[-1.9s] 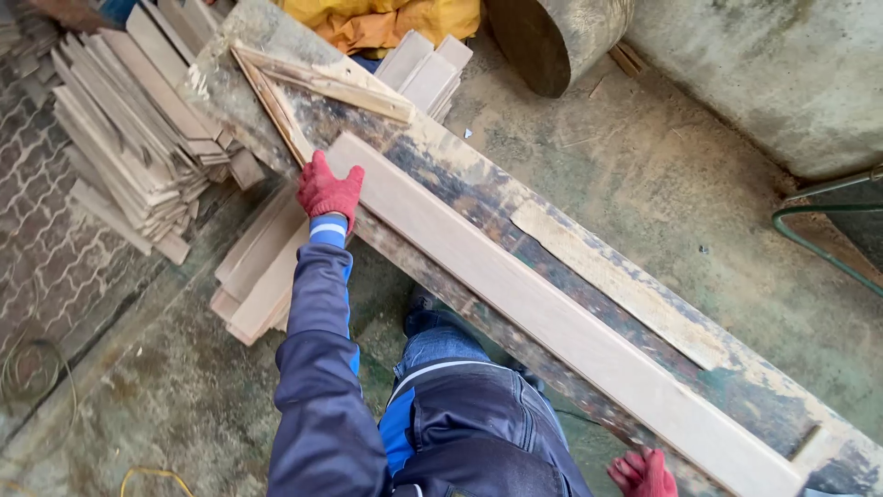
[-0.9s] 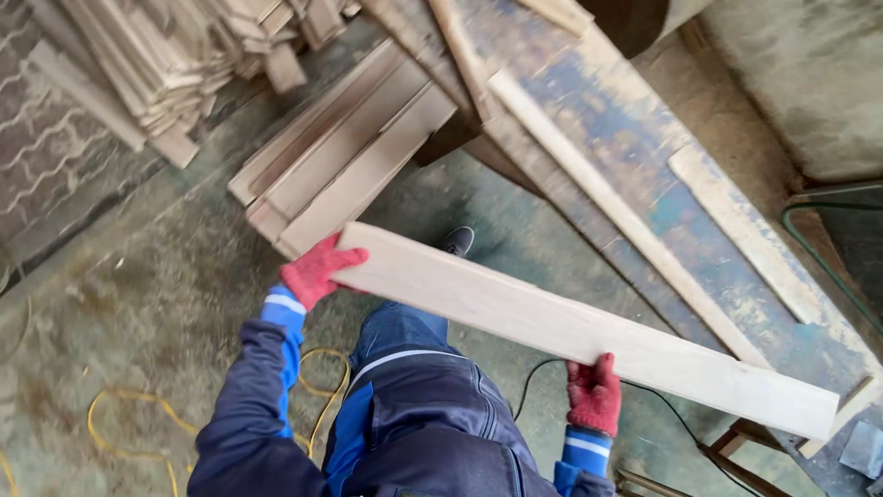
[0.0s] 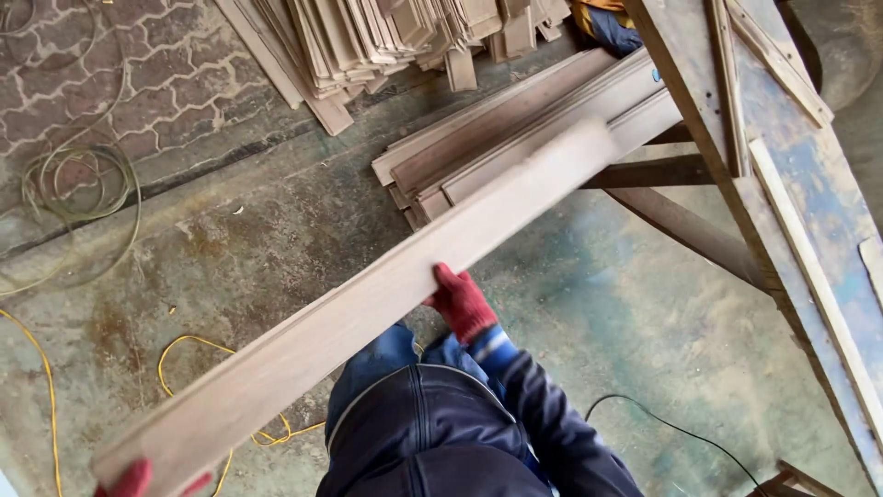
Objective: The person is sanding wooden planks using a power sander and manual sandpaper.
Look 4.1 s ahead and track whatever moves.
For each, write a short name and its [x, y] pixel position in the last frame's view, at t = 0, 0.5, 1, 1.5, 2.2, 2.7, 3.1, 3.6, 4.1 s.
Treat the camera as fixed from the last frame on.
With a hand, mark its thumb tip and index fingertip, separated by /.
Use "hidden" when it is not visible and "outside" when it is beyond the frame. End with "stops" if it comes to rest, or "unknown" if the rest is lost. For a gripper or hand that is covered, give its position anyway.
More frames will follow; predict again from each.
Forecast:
pale pinkish wooden plank: [375, 301] [363, 160] [496, 52] [519, 88] [676, 211] stops
left hand: [95, 490]/[70, 430] [286, 300]/[280, 290] [404, 170]/[397, 171] [400, 217]/[400, 202] [392, 215]/[382, 219] [544, 346]/[552, 346] outside outside outside
right hand: [440, 264]/[440, 264] [428, 201]/[439, 203] [510, 279]/[514, 286] [443, 272]/[446, 279] [399, 303]/[406, 309] [493, 353]/[484, 359] outside outside outside

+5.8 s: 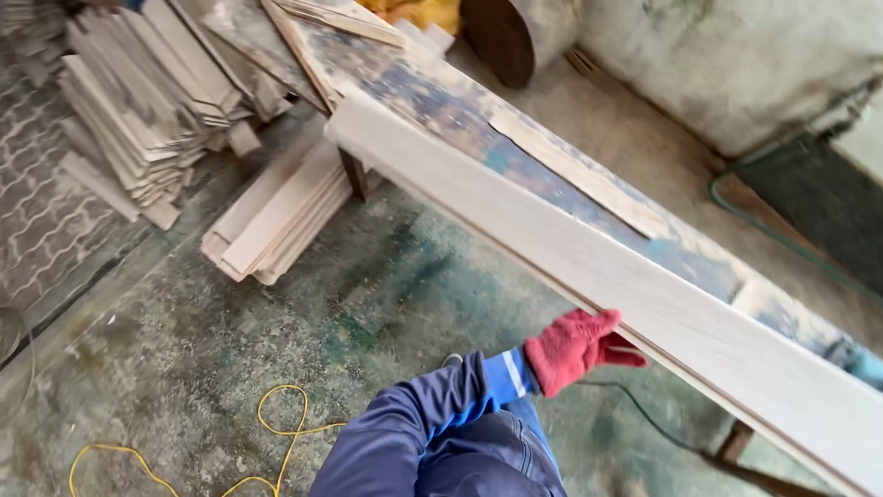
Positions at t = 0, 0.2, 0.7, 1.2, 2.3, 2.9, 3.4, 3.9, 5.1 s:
whitish grooved wooden plank: [607, 283] [576, 229] [521, 200] [473, 183] [484, 188] [491, 182] stops
teal power sander: [864, 364] [864, 364] [864, 364] [864, 364] [864, 364] outside [777, 347] [629, 245] [403, 136]
left hand: [613, 314]/[616, 333] [575, 258]/[571, 264] [512, 242]/[509, 239] [499, 169]/[485, 144] [501, 178]/[489, 140] [564, 267]/[545, 231] [554, 257]/[547, 241] [429, 252]/[432, 244] [432, 131]/[446, 148]
right hand: [843, 425]/[856, 418] [812, 386]/[815, 389] [699, 324]/[720, 335] [657, 327]/[694, 325] [668, 302]/[714, 293] outside unknown

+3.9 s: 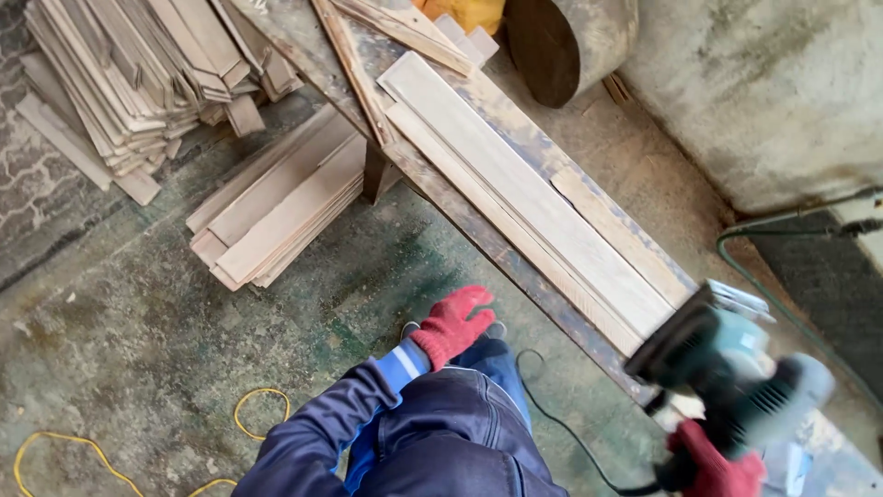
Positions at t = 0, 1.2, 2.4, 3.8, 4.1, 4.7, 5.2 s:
teal power sander: [724, 373] [459, 138] [402, 67] [572, 207] [580, 217] [498, 149] [434, 114]
left hand: [495, 314]/[493, 298] [517, 170]/[516, 181] [446, 74]/[451, 112] [599, 242]/[596, 267] [601, 253]/[597, 276] [523, 182]/[528, 210] [468, 110]/[471, 150]
right hand: [664, 406]/[673, 419] [483, 162]/[487, 171] [437, 111]/[442, 110] [568, 277]/[583, 274] [572, 284]/[583, 285] [497, 222]/[513, 220] [475, 175]/[491, 176]

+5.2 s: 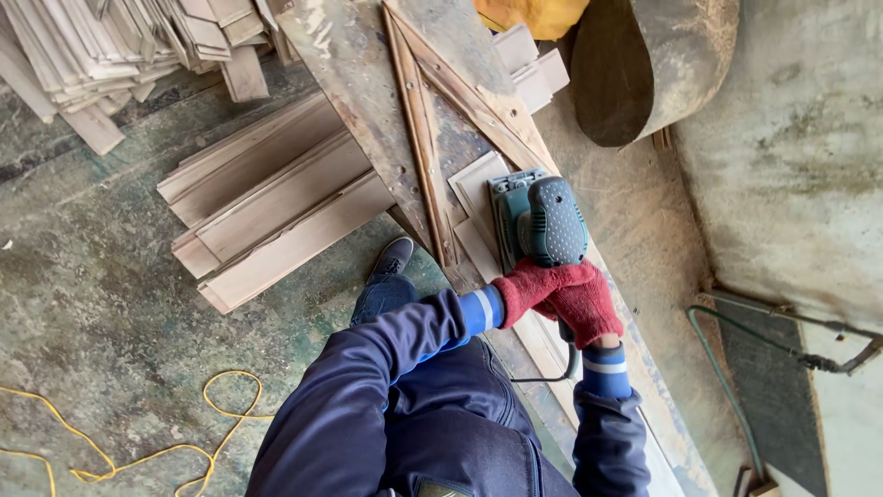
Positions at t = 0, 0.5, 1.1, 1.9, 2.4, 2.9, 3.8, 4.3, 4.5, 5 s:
teal power sander: [542, 221] [511, 186] [516, 181] [555, 265] [601, 342] [596, 335] [531, 184] [514, 189] [534, 219] [588, 326]
left hand: [598, 272]/[567, 276] [573, 228]/[552, 233] [581, 223]/[552, 230] [620, 319]/[595, 307] [660, 411]/[628, 415] [658, 399]/[628, 404] [596, 223]/[565, 239] [587, 230]/[557, 236] [599, 265]/[567, 267] [652, 389]/[615, 370]
right hand: [553, 286]/[566, 284] [528, 236]/[544, 231] [556, 216]/[547, 217] [575, 314]/[577, 309] [608, 407]/[616, 389] [611, 400]/[618, 386] [550, 254]/[563, 241] [544, 237]/[545, 232] [560, 267]/[556, 260] [596, 389]/[609, 373]

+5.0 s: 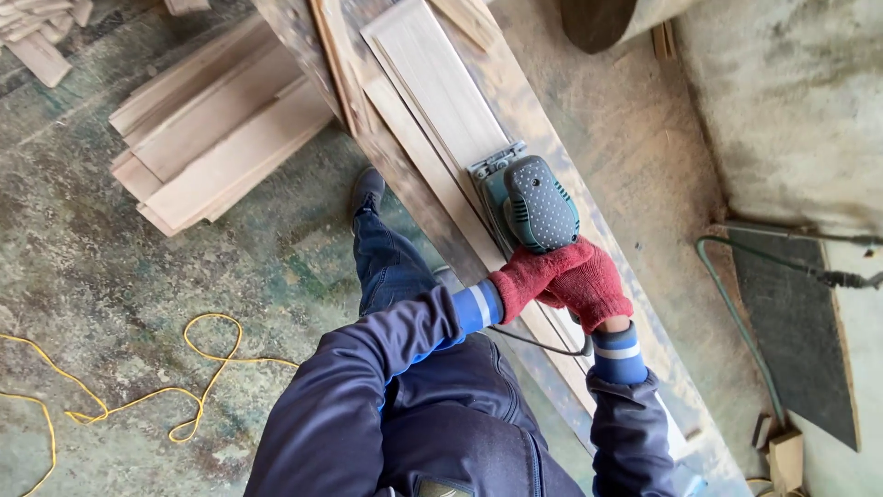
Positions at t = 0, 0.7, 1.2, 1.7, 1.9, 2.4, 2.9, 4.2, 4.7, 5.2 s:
teal power sander: [527, 202] [602, 318] [553, 230] [477, 121] [466, 101] [518, 210] [615, 347] [623, 400] [647, 450] [633, 403]
left hand: [593, 249]/[565, 252] [648, 390]/[615, 392] [613, 277]/[580, 285] [541, 149]/[517, 168] [529, 131]/[507, 155] [582, 261]/[552, 261] [669, 405]/[637, 392] [649, 455]/[640, 447] outside [692, 466]/[655, 459]
right hand: [541, 268]/[559, 256] [592, 381]/[602, 382] [562, 289]/[572, 276] [518, 195]/[533, 188] [512, 193]/[526, 184] [540, 280]/[554, 261] [636, 395]/[625, 391] [640, 452]/[627, 429] outside [652, 458]/[649, 449]

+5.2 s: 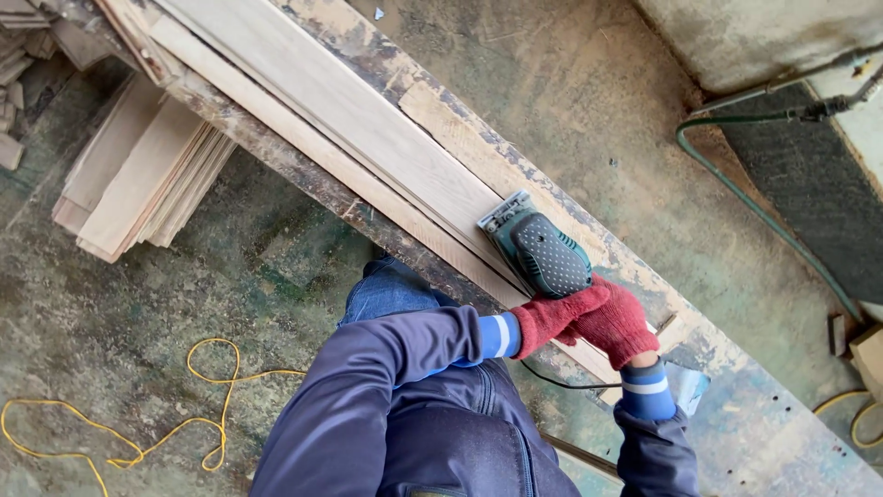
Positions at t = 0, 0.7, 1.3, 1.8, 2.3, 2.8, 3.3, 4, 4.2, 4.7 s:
teal power sander: [539, 248] [416, 161] [451, 172] [537, 251] [614, 311] [569, 303] [592, 323] [654, 348] [616, 330] [549, 302]
left hand: [614, 290]/[592, 307] [488, 182]/[481, 190] [516, 189]/[501, 202] [614, 281]/[579, 285] [688, 376]/[662, 385] [651, 353]/[630, 359] [668, 383]/[654, 380] [714, 426]/[689, 432] [668, 378]/[655, 405] [631, 347]/[606, 343]
right hand: [571, 298]/[577, 295] [457, 197]/[452, 181] [474, 244]/[491, 203] [561, 308]/[579, 296] [628, 380]/[643, 372] [599, 376]/[609, 336] [634, 386]/[629, 354] [645, 421]/[671, 411] [630, 399]/[649, 385] [586, 363]/[600, 348]

